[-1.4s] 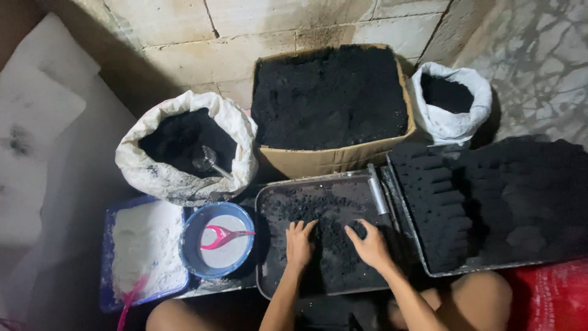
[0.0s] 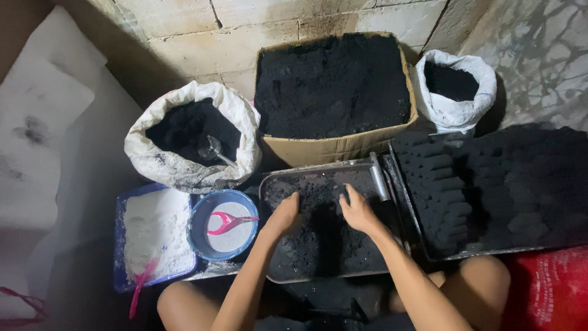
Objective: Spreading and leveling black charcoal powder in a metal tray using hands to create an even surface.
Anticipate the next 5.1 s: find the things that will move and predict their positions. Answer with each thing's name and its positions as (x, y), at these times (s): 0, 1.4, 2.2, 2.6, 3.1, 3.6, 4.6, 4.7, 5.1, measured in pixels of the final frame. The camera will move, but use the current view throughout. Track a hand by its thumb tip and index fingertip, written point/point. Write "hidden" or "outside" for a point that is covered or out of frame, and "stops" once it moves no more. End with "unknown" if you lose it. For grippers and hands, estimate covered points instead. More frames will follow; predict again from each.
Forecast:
crumbly black charcoal mixture: (318, 221) (320, 222) (318, 218) (318, 216) (307, 216) (302, 221) (313, 216) stops
left hand: (300, 214)/(298, 195) (302, 205)/(298, 203) (297, 228)/(294, 209) (291, 224)/(292, 209) (289, 218)/(283, 204) (287, 219)/(281, 209) stops
right hand: (342, 197)/(346, 188) (342, 190)/(345, 188) (344, 204)/(346, 199) (347, 204)/(346, 194) (293, 193)/(289, 180) (303, 240)/(292, 212) (322, 191)/(325, 182) (322, 192)/(324, 183) (333, 188)/(345, 203)

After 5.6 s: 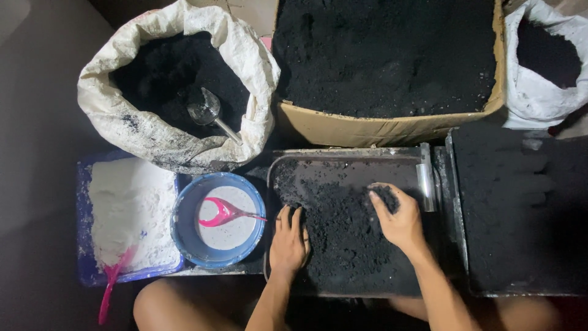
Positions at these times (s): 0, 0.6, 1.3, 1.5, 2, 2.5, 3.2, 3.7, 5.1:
crumbly black charcoal mixture: (338, 232) (339, 230) (338, 229) (339, 227) (328, 226) (331, 226) (351, 227) (352, 246) (355, 248)
left hand: (303, 230)/(299, 208) (304, 229)/(299, 207) (303, 229)/(298, 207) (304, 228)/(299, 206) (304, 228)/(299, 206) (313, 233)/(305, 209) (351, 249)/(361, 240) (324, 238)/(321, 206) (337, 220)/(326, 213)
right hand: (375, 195)/(371, 189) (373, 200)/(372, 191) (373, 205)/(371, 194) (374, 206)/(382, 200) (320, 255)/(343, 201) (334, 236)/(336, 227) (385, 216)/(400, 202) (390, 234)/(395, 209) (398, 226)/(404, 215)

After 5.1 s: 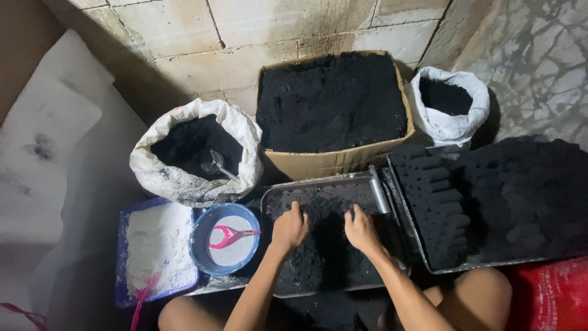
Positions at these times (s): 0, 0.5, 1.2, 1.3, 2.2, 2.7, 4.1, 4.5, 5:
crumbly black charcoal mixture: (323, 234) (325, 237) (313, 231) (314, 233) (306, 238) (323, 233) (318, 238) stops
left hand: (306, 213)/(300, 213) (307, 225)/(304, 213) (305, 243)/(287, 221) (305, 244)/(286, 221) (308, 249)/(292, 224) (325, 247)/(332, 235) (303, 234)/(301, 208) (301, 228)/(300, 202) (296, 219)/(299, 215)
right hand: (348, 213)/(355, 208) (350, 221)/(354, 217) (319, 225)/(324, 202) (332, 203)/(347, 185) (316, 240)/(316, 229) (333, 214)/(342, 200) (341, 213)/(342, 206) stops

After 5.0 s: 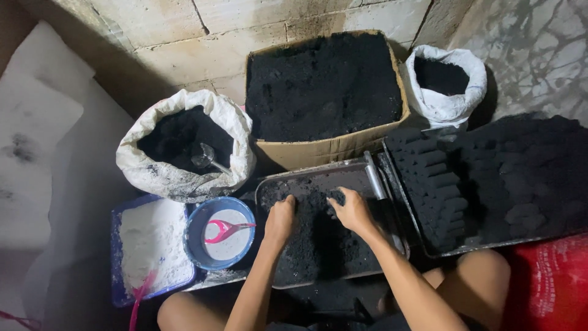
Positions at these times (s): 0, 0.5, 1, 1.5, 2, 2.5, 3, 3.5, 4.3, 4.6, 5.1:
left hand: (290, 212)/(293, 207) (299, 221)/(292, 201) (301, 206)/(295, 204) (301, 205)/(294, 219) (292, 230)/(291, 223) (302, 219)/(294, 208) (305, 236)/(309, 217) (298, 217)/(292, 212) (295, 219)/(290, 205) (293, 212)/(292, 211) (301, 221)/(299, 222)
right hand: (334, 198)/(338, 192) (334, 203)/(337, 192) (332, 202)/(335, 192) (335, 213)/(338, 210) (315, 240)/(311, 213) (325, 205)/(330, 199) (334, 189)/(338, 180) (336, 204)/(341, 190) (338, 208)/(341, 196) (339, 194)/(342, 203) (342, 214)/(342, 206)

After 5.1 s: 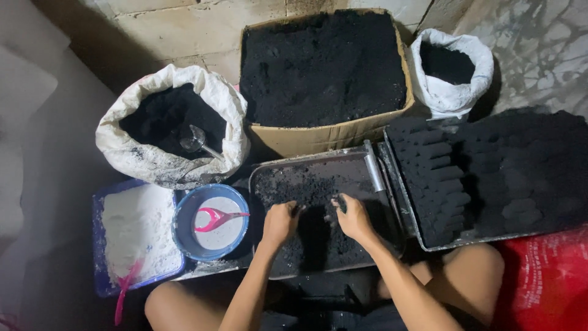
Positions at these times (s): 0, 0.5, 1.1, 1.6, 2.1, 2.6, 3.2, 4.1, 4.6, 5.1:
crumbly black charcoal mixture: (316, 219) (316, 219) (320, 217) (317, 214) (298, 213) (298, 212) (291, 221) (310, 212) (307, 220) (311, 221)
left hand: (298, 212)/(296, 213) (295, 223)/(289, 200) (295, 226)/(290, 208) (289, 219)/(280, 200) (291, 220)/(279, 201) (294, 219)/(277, 199) (299, 226)/(277, 204) (291, 216)/(292, 211) (287, 209)/(285, 184) (293, 200)/(286, 201)
right hand: (341, 207)/(341, 198) (337, 207)/(340, 197) (351, 212)/(354, 199) (355, 209)/(369, 199) (299, 247)/(295, 206) (302, 254)/(303, 197) (305, 223)/(291, 209) (320, 201)/(325, 181) (327, 186)/(330, 178) (327, 185)/(332, 174)

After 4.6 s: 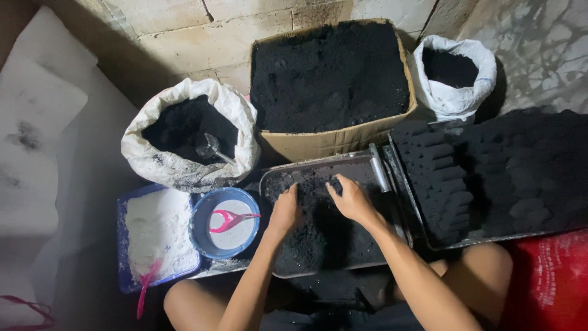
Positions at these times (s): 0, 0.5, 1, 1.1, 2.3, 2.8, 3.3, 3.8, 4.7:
left hand: (296, 209)/(294, 185) (301, 200)/(295, 201) (293, 214)/(299, 201) (300, 208)/(298, 205) (300, 225)/(286, 205) (313, 239)/(306, 211) (298, 227)/(303, 220) (302, 212)/(305, 196) (298, 206)/(300, 198)
right hand: (333, 186)/(336, 179) (334, 185)/(338, 175) (331, 201)/(334, 186) (335, 207)/(335, 186) (285, 199)/(289, 178) (316, 244)/(312, 224) (331, 199)/(339, 191) (339, 192)/(343, 183) (343, 187)/(348, 181)

